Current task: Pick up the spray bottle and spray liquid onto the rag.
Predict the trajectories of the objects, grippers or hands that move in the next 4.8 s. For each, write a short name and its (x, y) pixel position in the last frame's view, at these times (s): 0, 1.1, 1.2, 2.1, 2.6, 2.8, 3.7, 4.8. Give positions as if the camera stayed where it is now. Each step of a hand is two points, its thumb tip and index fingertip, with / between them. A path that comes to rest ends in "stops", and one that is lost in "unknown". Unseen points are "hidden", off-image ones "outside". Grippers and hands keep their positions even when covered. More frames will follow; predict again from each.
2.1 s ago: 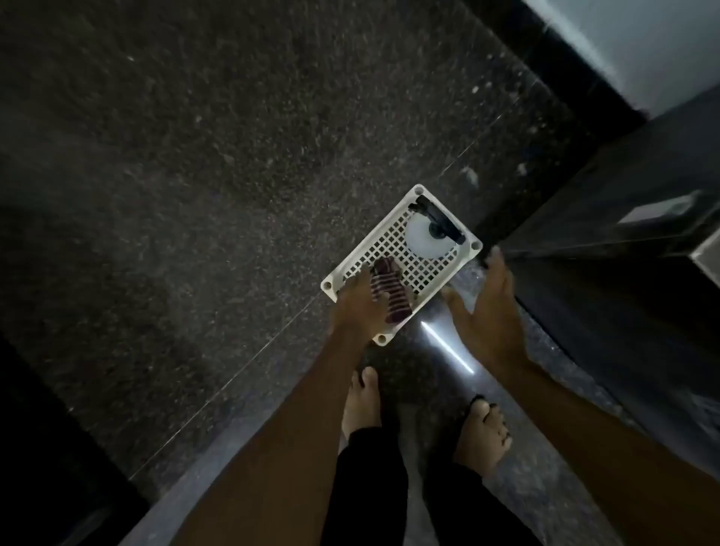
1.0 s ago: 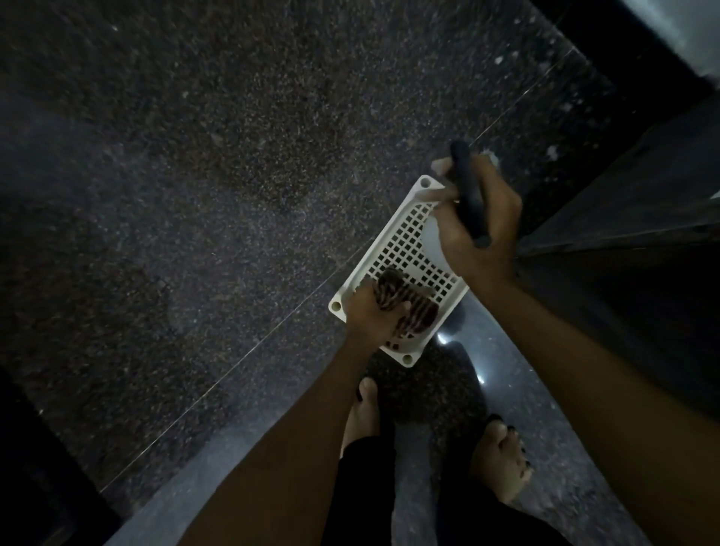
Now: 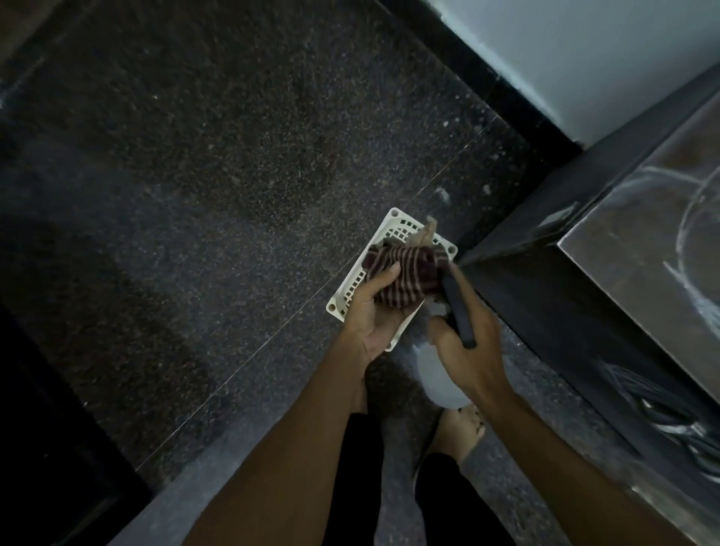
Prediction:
white spray bottle with black trigger: (450, 351) (462, 397) (464, 401) (481, 393) (470, 390) (471, 394) (481, 391) (472, 392)
brown striped rag: (405, 272) (414, 254) (413, 254) (414, 258) (410, 255) (408, 254) (416, 264) (409, 267)
left hand: (411, 269)/(415, 260) (369, 225)/(410, 232) (366, 224)/(407, 229) (373, 231)/(412, 239) (371, 228)/(409, 235) (369, 227)/(406, 233) (379, 233)/(413, 245) (373, 237)/(405, 246)
right hand: (435, 314)/(447, 260) (425, 322)/(446, 348) (422, 323)/(447, 350) (432, 307)/(458, 344) (408, 306)/(440, 338) (416, 305)/(443, 344) (414, 304)/(449, 338) (405, 318)/(435, 346)

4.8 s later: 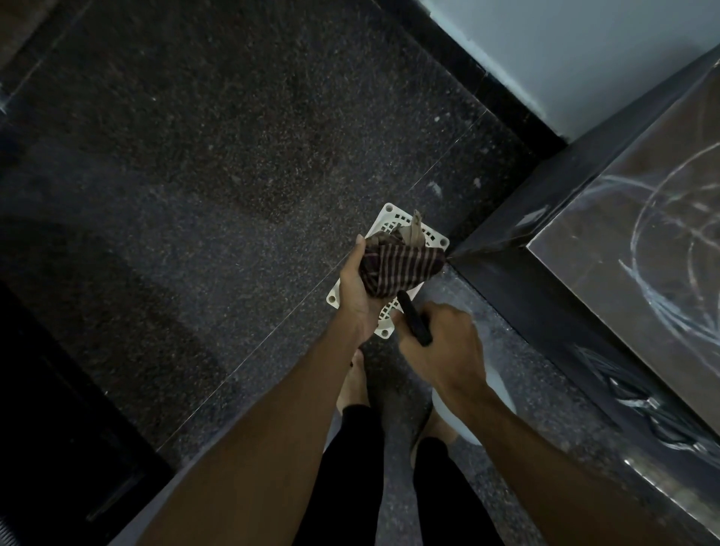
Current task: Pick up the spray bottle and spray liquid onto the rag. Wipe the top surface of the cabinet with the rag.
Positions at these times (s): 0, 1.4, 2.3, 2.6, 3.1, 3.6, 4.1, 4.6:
white spray bottle with black trigger: (453, 376) (406, 236) (416, 235) stops
brown striped rag: (401, 265) (334, 271) (477, 290) (672, 328) outside outside outside outside
left hand: (367, 238)/(396, 245) (316, 259)/(331, 258) (449, 251)/(465, 256) (696, 272)/(647, 271) outside outside outside outside
right hand: (396, 312)/(422, 337) (389, 227)/(420, 216) (522, 310)/(506, 275) (719, 370)/(686, 320) outside outside outside (710, 165)/outside

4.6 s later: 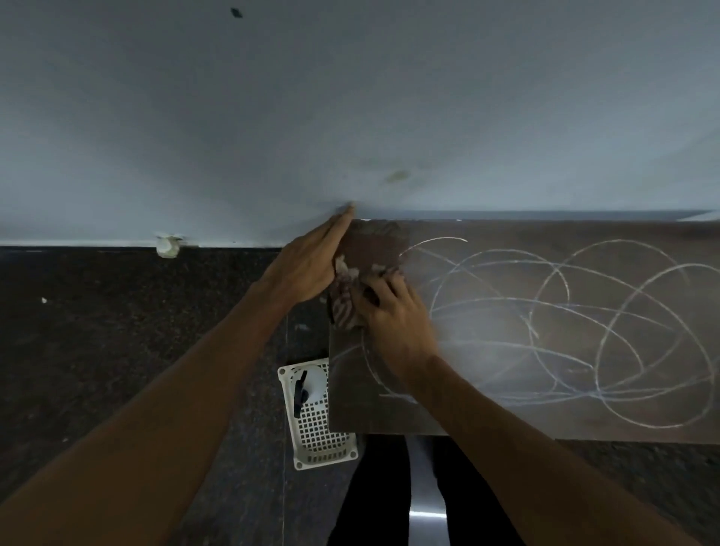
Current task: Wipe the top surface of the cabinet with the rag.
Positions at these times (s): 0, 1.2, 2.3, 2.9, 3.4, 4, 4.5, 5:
brown striped rag: (356, 295) (378, 252) (346, 369) (349, 332) (351, 419) (349, 399) (374, 358) (388, 416)
left hand: (324, 254)/(348, 201) (327, 259)/(356, 223) (376, 289)/(366, 219) (364, 297)/(364, 219) (367, 303)/(361, 220) (370, 307)/(363, 221) (375, 327)/(367, 232) (372, 327)/(367, 231)
right hand: (370, 320)/(360, 292) (396, 277)/(387, 252) (352, 391)/(344, 364) (360, 351)/(352, 320) (357, 436)/(348, 414) (354, 416)/(347, 395) (388, 383)/(377, 350) (408, 426)/(388, 406)

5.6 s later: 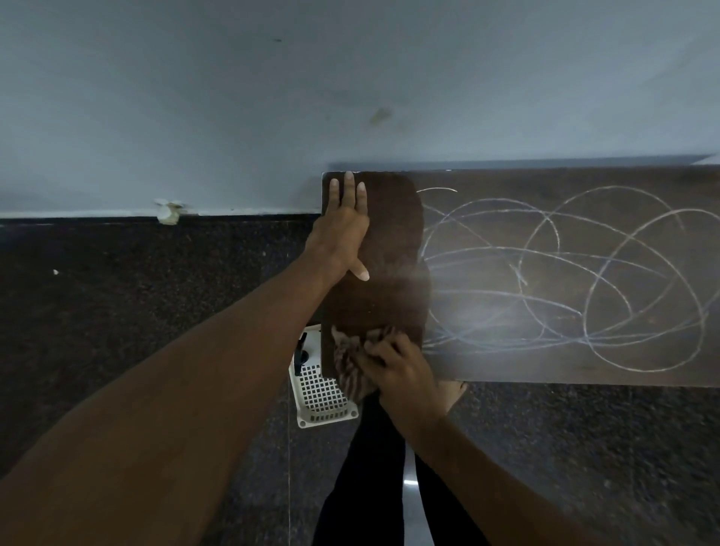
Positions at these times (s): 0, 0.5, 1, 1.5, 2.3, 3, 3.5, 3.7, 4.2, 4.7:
brown striped rag: (360, 358) (360, 300) (395, 356) (394, 339) (351, 344) (401, 185) (398, 326) (401, 293) (376, 255) (378, 294)
left hand: (363, 281)/(355, 183) (361, 271)/(355, 180) (363, 270)/(353, 180) (361, 267)/(354, 179) (363, 271)/(354, 180) (364, 273)/(355, 181) (367, 273)/(354, 182) (366, 271)/(355, 180) (350, 266)/(355, 179) (352, 273)/(354, 180)
right hand: (373, 374)/(360, 356) (378, 317)/(364, 292) (412, 375)/(398, 343) (412, 363)/(397, 328) (363, 354)/(353, 340) (431, 203)/(421, 180) (415, 353)/(402, 315) (420, 321)/(405, 280) (397, 277)/(385, 241) (398, 320)/(386, 281)

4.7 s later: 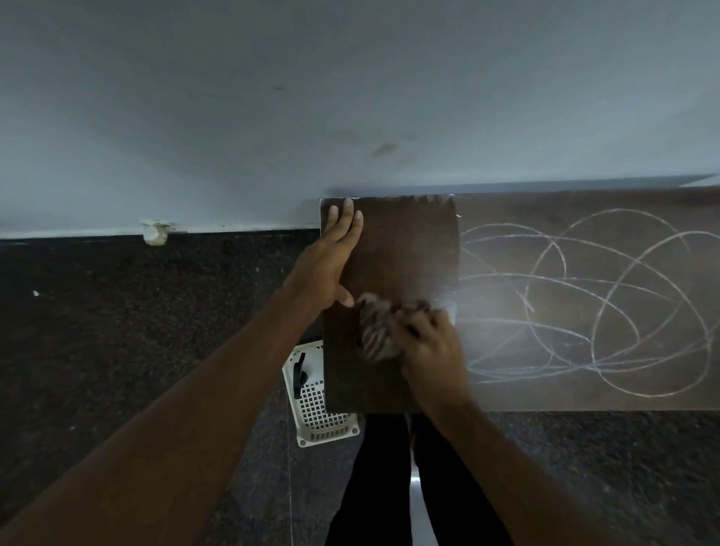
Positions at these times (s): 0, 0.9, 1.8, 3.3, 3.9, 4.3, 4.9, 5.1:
brown striped rag: (382, 325) (332, 217) (395, 257) (433, 247) (416, 320) (463, 230) (433, 376) (465, 274)
left hand: (355, 305)/(355, 208) (361, 303)/(364, 275) (365, 232)/(375, 197) (388, 318)/(385, 201) (352, 327)/(382, 202) (350, 323)/(382, 201) (372, 335)/(387, 212) (369, 340)/(384, 213)
right hand: (404, 351)/(390, 313) (357, 225)/(348, 202) (402, 293)/(397, 250) (451, 269)/(444, 239) (442, 338)/(424, 311) (483, 248)/(477, 220) (450, 406)/(437, 366) (483, 311)/(487, 280)

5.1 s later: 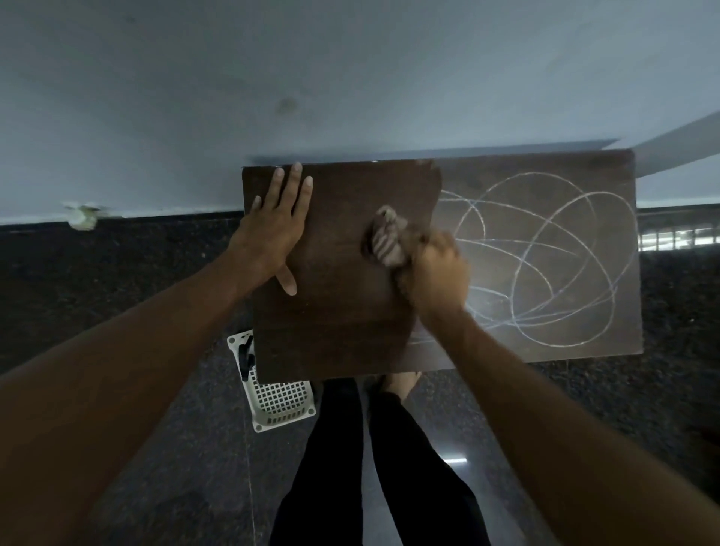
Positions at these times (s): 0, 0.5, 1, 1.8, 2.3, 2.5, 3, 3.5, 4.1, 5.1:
brown striped rag: (389, 238) (390, 317) (261, 375) (402, 213) (363, 280) (369, 209) (472, 164) (369, 171) (506, 160) (556, 164)
left hand: (294, 306)/(304, 178) (293, 307)/(304, 177) (294, 307)/(307, 180) (293, 302)/(306, 177) (305, 299)/(303, 170) (308, 299)/(303, 170) (308, 301)/(303, 174) (309, 301)/(304, 173) (310, 299)/(302, 172) (309, 305)/(304, 177)
right hand: (408, 273)/(410, 243) (399, 354)/(398, 315) (281, 387)/(277, 382) (413, 241)/(415, 218) (374, 317)/(375, 276) (378, 241)/(381, 208) (486, 177)/(492, 165) (383, 194)/(388, 173) (515, 174)/(521, 162) (569, 181)/(580, 171)

